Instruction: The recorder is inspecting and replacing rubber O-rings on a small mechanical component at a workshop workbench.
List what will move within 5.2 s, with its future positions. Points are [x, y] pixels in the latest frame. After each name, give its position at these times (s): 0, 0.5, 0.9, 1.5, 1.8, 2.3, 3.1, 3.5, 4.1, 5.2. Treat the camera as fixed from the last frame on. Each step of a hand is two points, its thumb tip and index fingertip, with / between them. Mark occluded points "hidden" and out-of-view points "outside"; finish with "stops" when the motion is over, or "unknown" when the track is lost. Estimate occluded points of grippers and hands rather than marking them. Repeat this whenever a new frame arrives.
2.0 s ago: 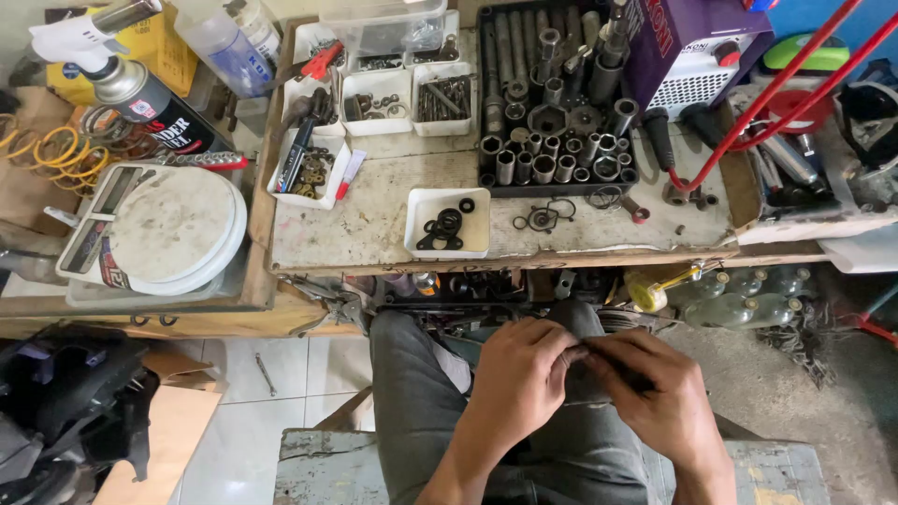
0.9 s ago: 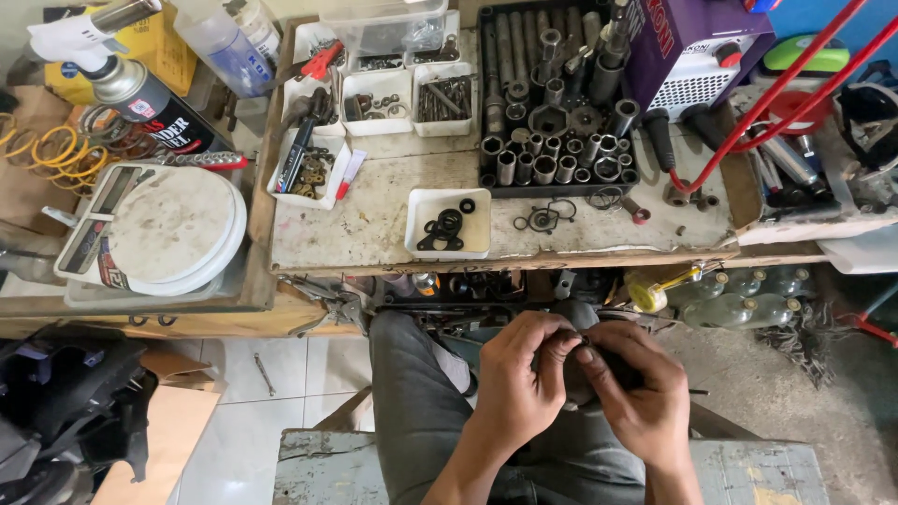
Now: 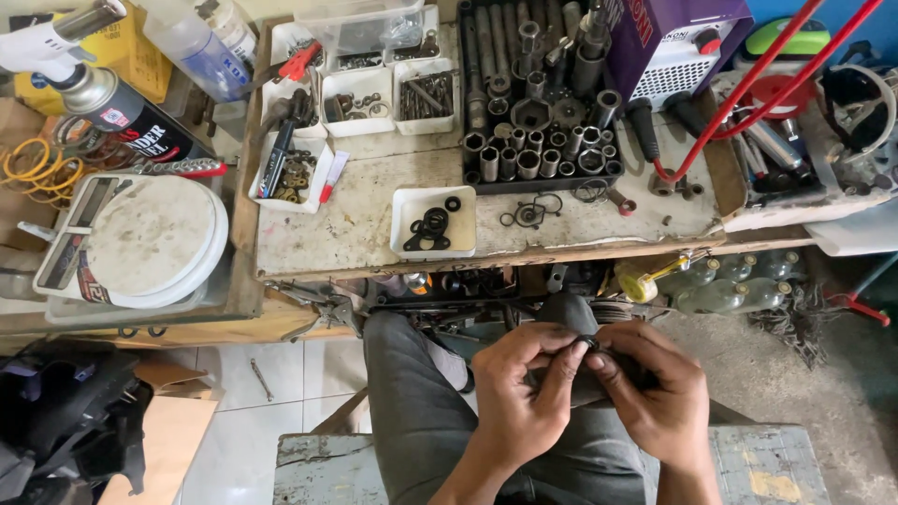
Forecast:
black-handled pick tool: [634, 370] [631, 371] [636, 371] [619, 366] [626, 364] [611, 367] [586, 334] [588, 337] [589, 337] [579, 347]
small dark metal component: [544, 363] hidden hidden hidden [567, 343] hidden hidden [509, 339] [511, 332] [501, 328]
thin black rubber O-ring: [588, 344] hidden hidden hidden [580, 340] hidden hidden [547, 312] hidden [527, 313]
left hand: [581, 349]/[573, 343] [559, 357]/[574, 334] [567, 355]/[579, 340] [564, 352]/[583, 334] [554, 363]/[565, 341] [557, 354]/[562, 337] [533, 324]/[536, 305] [541, 321]/[533, 312] [533, 322]/[528, 293] [522, 315]/[514, 299]
right hand: [590, 362]/[593, 345] [593, 359]/[593, 342] [594, 361]/[596, 343] [575, 360]/[575, 348] [588, 361]/[592, 342] [579, 368]/[574, 342] [559, 330]/[557, 309] [558, 334]/[554, 310] [557, 332]/[558, 302] [547, 345]/[540, 322]

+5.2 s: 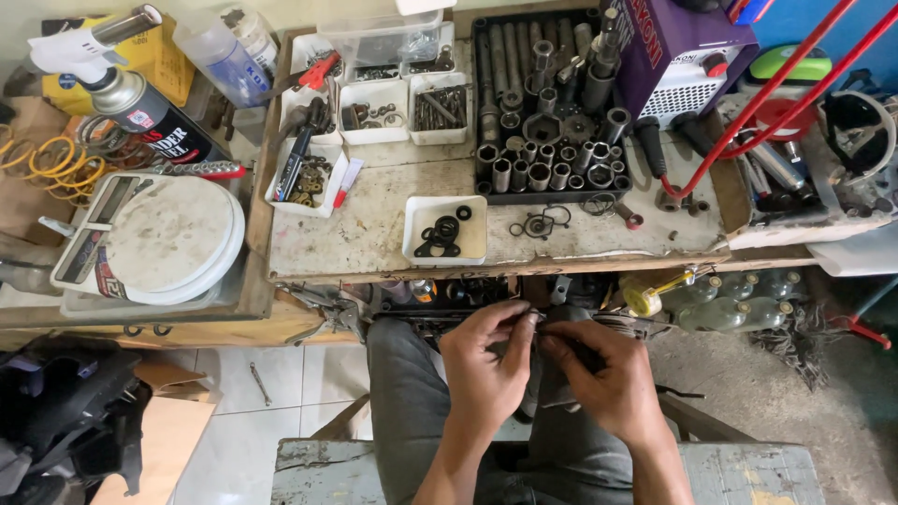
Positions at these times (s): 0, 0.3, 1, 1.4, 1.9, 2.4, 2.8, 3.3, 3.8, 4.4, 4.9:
black-handled pick tool: [586, 355] [594, 349] [604, 348] [611, 351] [604, 352] [610, 358] [603, 359] [618, 366] [607, 361] [598, 363] [596, 363]
small dark metal component: [511, 332] [523, 345] [524, 348] [520, 348] [523, 347] [523, 346] [521, 353] [540, 358] [522, 354] stops
thin black rubber O-ring: [537, 318] [543, 321] [555, 327] hidden hidden hidden [553, 332] [555, 333] [557, 333] hidden hidden
left hand: [532, 321]/[525, 305] [541, 341]/[544, 322] [549, 347]/[553, 327] [547, 340]/[554, 326] [553, 339]/[558, 328] [552, 345]/[554, 333] [550, 342]/[554, 333] [558, 358]/[569, 342] [551, 341]/[558, 336] [554, 348]/[557, 337] [549, 351]/[558, 341]
right hand: [555, 351]/[548, 329] [560, 344]/[559, 310] [567, 348]/[566, 324] [573, 343]/[575, 328] [566, 344]/[560, 321] [572, 353]/[572, 333] [566, 350]/[564, 343] [590, 362]/[582, 342] [576, 354]/[573, 340] [565, 355]/[562, 342] [572, 358]/[563, 340]

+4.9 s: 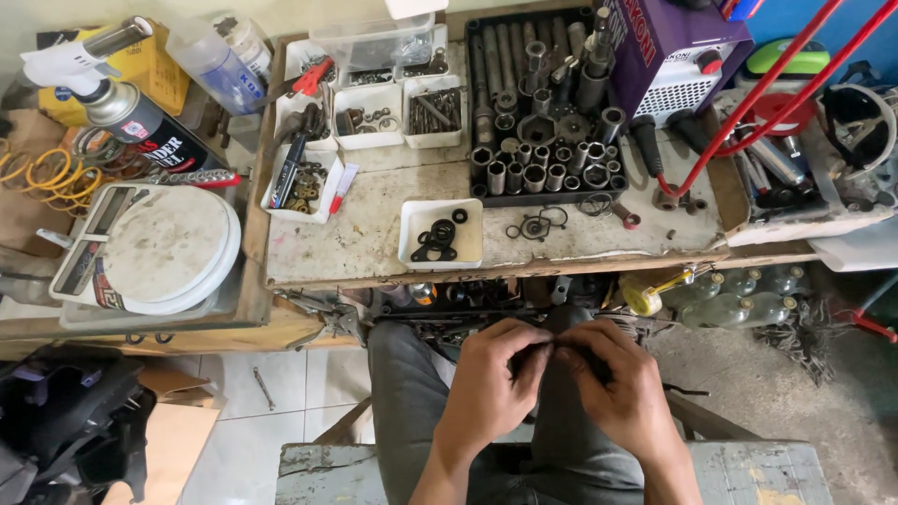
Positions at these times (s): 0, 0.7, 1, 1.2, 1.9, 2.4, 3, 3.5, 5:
black-handled pick tool: [593, 365] [610, 368] [615, 365] [610, 367] [610, 361] [607, 369] stops
small dark metal component: [521, 359] [535, 366] [529, 364] [538, 367] [528, 358] [528, 355] [525, 348] stops
thin black rubber O-ring: hidden hidden hidden hidden [563, 344] [554, 341] [543, 337] hidden hidden
left hand: [545, 354]/[554, 343] [556, 365]/[563, 350] [567, 358]/[569, 345] [556, 372]/[563, 350] [560, 364]/[563, 344] [553, 355]/[558, 343] stops
right hand: [570, 360]/[561, 342] [583, 367]/[575, 351] [581, 360]/[577, 346] [584, 367]/[578, 345] [578, 357]/[576, 337] [578, 362]/[577, 342] [578, 356]/[580, 335] [571, 364]/[574, 345] [571, 365]/[573, 342]

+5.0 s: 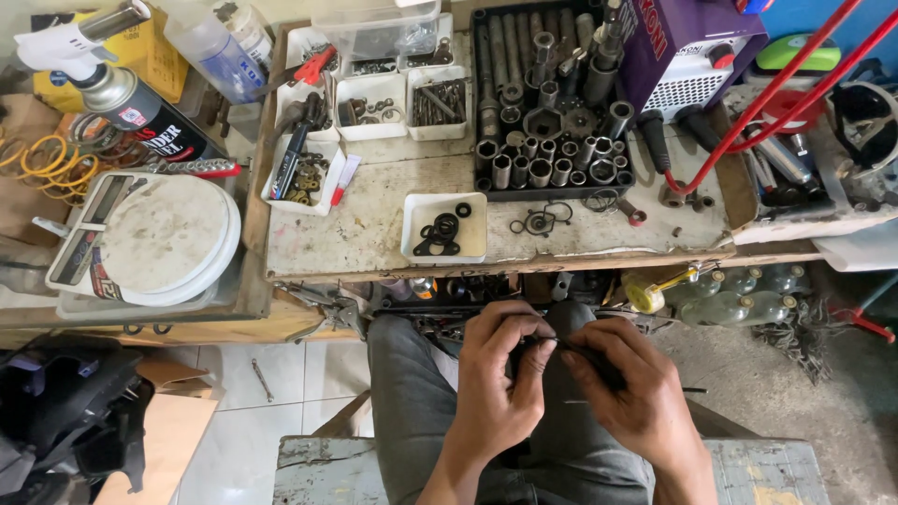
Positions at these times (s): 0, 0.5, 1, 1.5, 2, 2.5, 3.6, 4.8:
black-handled pick tool: [605, 368] [611, 362] [600, 371] [613, 363] [600, 368] [609, 371] [611, 369] [626, 360]
small dark metal component: [523, 349] [521, 341] [518, 344] [512, 335] [510, 333] hidden hidden hidden
thin black rubber O-ring: hidden [541, 332] [552, 341] [550, 331] [552, 333] [462, 237] [475, 237] [475, 237]
left hand: [549, 349]/[551, 335] [545, 341]/[544, 328] [549, 342]/[545, 333] [539, 334]/[534, 319] [540, 328]/[540, 317] [467, 238]/[457, 225] [540, 268]/[531, 237] [519, 276]/[529, 240]
right hand: [573, 363]/[576, 339] [580, 357]/[583, 336] [560, 365]/[562, 348] [573, 352]/[574, 335] [563, 361]/[566, 346] [569, 361]/[567, 348] [573, 361]/[573, 345] [584, 348]/[597, 335]

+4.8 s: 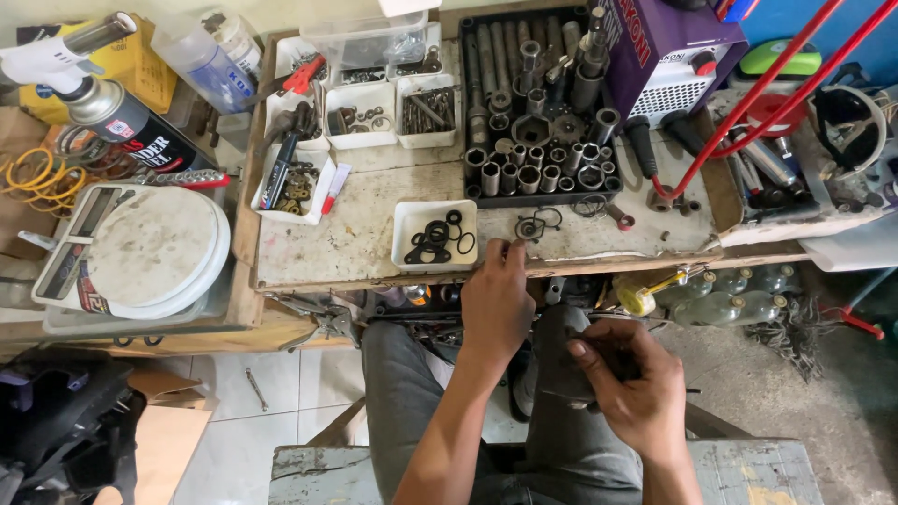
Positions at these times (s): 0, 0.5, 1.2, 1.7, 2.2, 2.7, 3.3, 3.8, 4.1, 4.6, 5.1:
black-handled pick tool: [617, 362] [618, 363] [616, 366] [619, 365] [636, 364] [626, 364] [623, 360] [620, 367] [616, 368] [620, 370] [627, 371]
small dark metal component: hidden hidden hidden hidden hidden hidden hidden [544, 350] [539, 350] [536, 359] [533, 368]
small black rubber O-ring: hidden [504, 248] hidden hidden hidden hidden [583, 333] [579, 336] [576, 339] [582, 339] [588, 340]
left hand: [511, 280]/[520, 244] [518, 274]/[522, 259] [520, 269]/[510, 226] [513, 273]/[517, 263] [545, 285]/[550, 277] [571, 341]/[578, 319] [568, 342]/[572, 327] [570, 343]/[572, 329] [568, 337]/[565, 327] [559, 356]/[574, 332] [577, 348]/[573, 339]
right hand: [576, 350]/[589, 337] [576, 354]/[586, 340] [574, 356]/[584, 343] [578, 356]/[586, 343] [600, 342]/[601, 324] [592, 344]/[592, 317] [591, 350]/[583, 337] [584, 353]/[581, 343] [579, 356]/[576, 342] [588, 359]/[585, 336] [587, 356]/[582, 339]

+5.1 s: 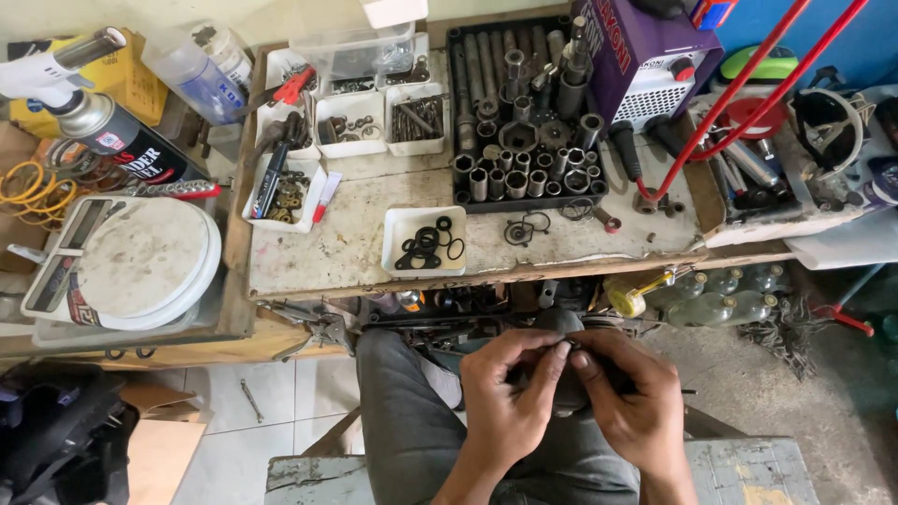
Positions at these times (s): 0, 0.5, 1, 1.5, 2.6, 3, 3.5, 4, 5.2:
left hand: [564, 353]/[560, 344] [553, 360]/[556, 328] [557, 357]/[550, 313] [547, 345]/[538, 319] [563, 348]/[561, 332] [579, 355]/[579, 344] [571, 363]/[578, 341] [571, 361]/[568, 350] [567, 359]/[560, 352]
right hand: [576, 361]/[571, 343] [582, 359]/[575, 334] [584, 362]/[574, 335] [588, 350]/[585, 327] [574, 362]/[572, 335] [583, 356]/[578, 332] [597, 361]/[588, 340] [586, 359]/[584, 336] [582, 361]/[577, 341]

